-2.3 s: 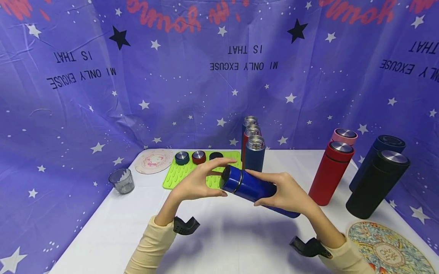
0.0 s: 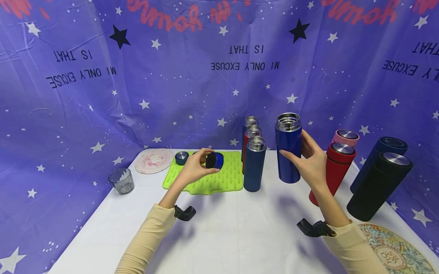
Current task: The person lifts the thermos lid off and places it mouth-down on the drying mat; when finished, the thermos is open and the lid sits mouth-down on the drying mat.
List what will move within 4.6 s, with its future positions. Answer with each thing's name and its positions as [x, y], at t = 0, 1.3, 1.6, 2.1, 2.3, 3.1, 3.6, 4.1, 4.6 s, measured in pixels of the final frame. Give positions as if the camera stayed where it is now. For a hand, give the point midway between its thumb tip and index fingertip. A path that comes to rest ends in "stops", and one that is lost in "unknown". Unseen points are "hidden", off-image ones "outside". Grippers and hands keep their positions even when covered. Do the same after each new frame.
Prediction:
glossy blue thermos body: [289, 149] [283, 144] [281, 142] [278, 142] [278, 141] [272, 141] stops
glossy blue thermos lid: [214, 160] [233, 158] stops
left hand: [215, 161] [233, 158] [234, 159] [235, 159] [235, 159] [202, 168] [183, 170] [173, 175] [173, 180]
right hand: [291, 140] [287, 136] [286, 136] [280, 136] [279, 136] [273, 135] [272, 139] [275, 142] [287, 155]

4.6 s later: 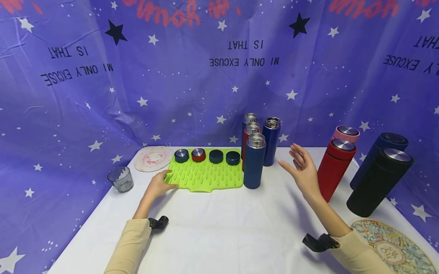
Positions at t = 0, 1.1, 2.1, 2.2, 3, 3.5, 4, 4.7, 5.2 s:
red thermos body: [332, 174] [332, 174] [328, 178] [325, 178] [280, 181] [260, 186] [255, 196] [257, 197] [265, 195]
red thermos lid with steel top: [342, 148] [342, 148] [339, 148] [337, 149] [281, 147] [242, 156] [229, 178] [226, 180] [232, 177]
left hand: [172, 178] [172, 178] [180, 168] [184, 165] [222, 154] [227, 160] [231, 179] [228, 183] [235, 179]
right hand: [287, 152] [348, 163] [336, 164] [334, 164] [282, 165] [251, 172] [242, 188] [242, 189] [248, 187]

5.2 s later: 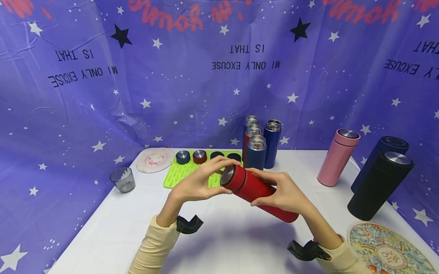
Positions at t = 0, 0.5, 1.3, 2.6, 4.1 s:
red thermos body: [265, 196] [262, 190] stops

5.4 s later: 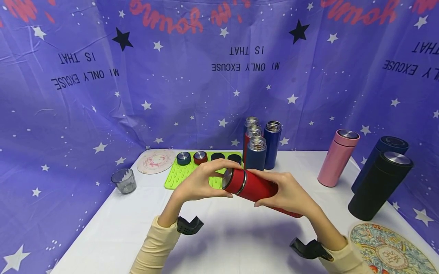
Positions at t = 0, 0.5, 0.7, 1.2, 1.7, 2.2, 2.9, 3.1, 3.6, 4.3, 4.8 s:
red thermos body: [267, 192] [265, 183] [265, 187] [267, 191] [266, 184] [276, 179] [282, 171] [282, 168] [281, 159] [277, 157] [274, 158]
red thermos lid with steel top: [233, 180] [232, 173] [233, 174] [234, 179] [220, 167] [207, 168] [185, 169] [181, 168] [178, 168] stops
left hand: [235, 183] [234, 174] [235, 175] [234, 180] [223, 169] [208, 168] [186, 169] [182, 168] [179, 168] [175, 168] [176, 171]
right hand: [250, 189] [250, 184] [251, 186] [252, 188] [257, 181] [269, 168] [282, 157] [283, 155] [285, 147] [280, 146] [278, 148]

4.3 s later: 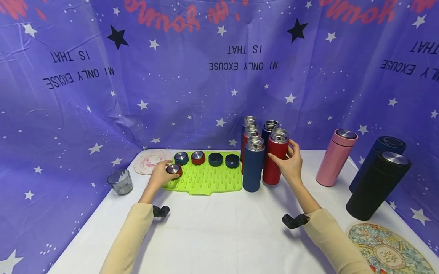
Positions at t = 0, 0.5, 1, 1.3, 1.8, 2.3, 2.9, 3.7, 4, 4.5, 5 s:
black thermos with steel-topped lid: [377, 186] [377, 186] [377, 186] [377, 186] [377, 186] [377, 186] [377, 186] [377, 187] [378, 186] [358, 183] [322, 183]
left hand: [173, 169] [173, 171] [185, 182] [190, 188] [188, 189] [189, 189] [189, 190] [189, 190] [189, 190] [188, 190] [191, 186]
right hand: [279, 146] [276, 148] [276, 152] [284, 158] [309, 170] [364, 177] [399, 180] [381, 181] [381, 180] [362, 178] [323, 179]

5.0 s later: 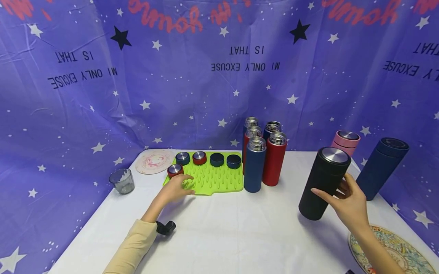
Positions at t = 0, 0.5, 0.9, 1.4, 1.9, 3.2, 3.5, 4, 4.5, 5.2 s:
black thermos with steel-topped lid: [324, 184] [289, 178] [265, 179] [252, 186] [251, 191] [251, 186] [255, 178] [254, 187] [256, 183] [258, 185]
left hand: [192, 186] [209, 169] [227, 162] [232, 165] [235, 177] [230, 174] [230, 168] [230, 180] stops
right hand: [325, 179] [288, 174] [263, 174] [247, 181] [244, 189] [248, 185] [249, 182] [250, 187] [249, 185] [252, 186]

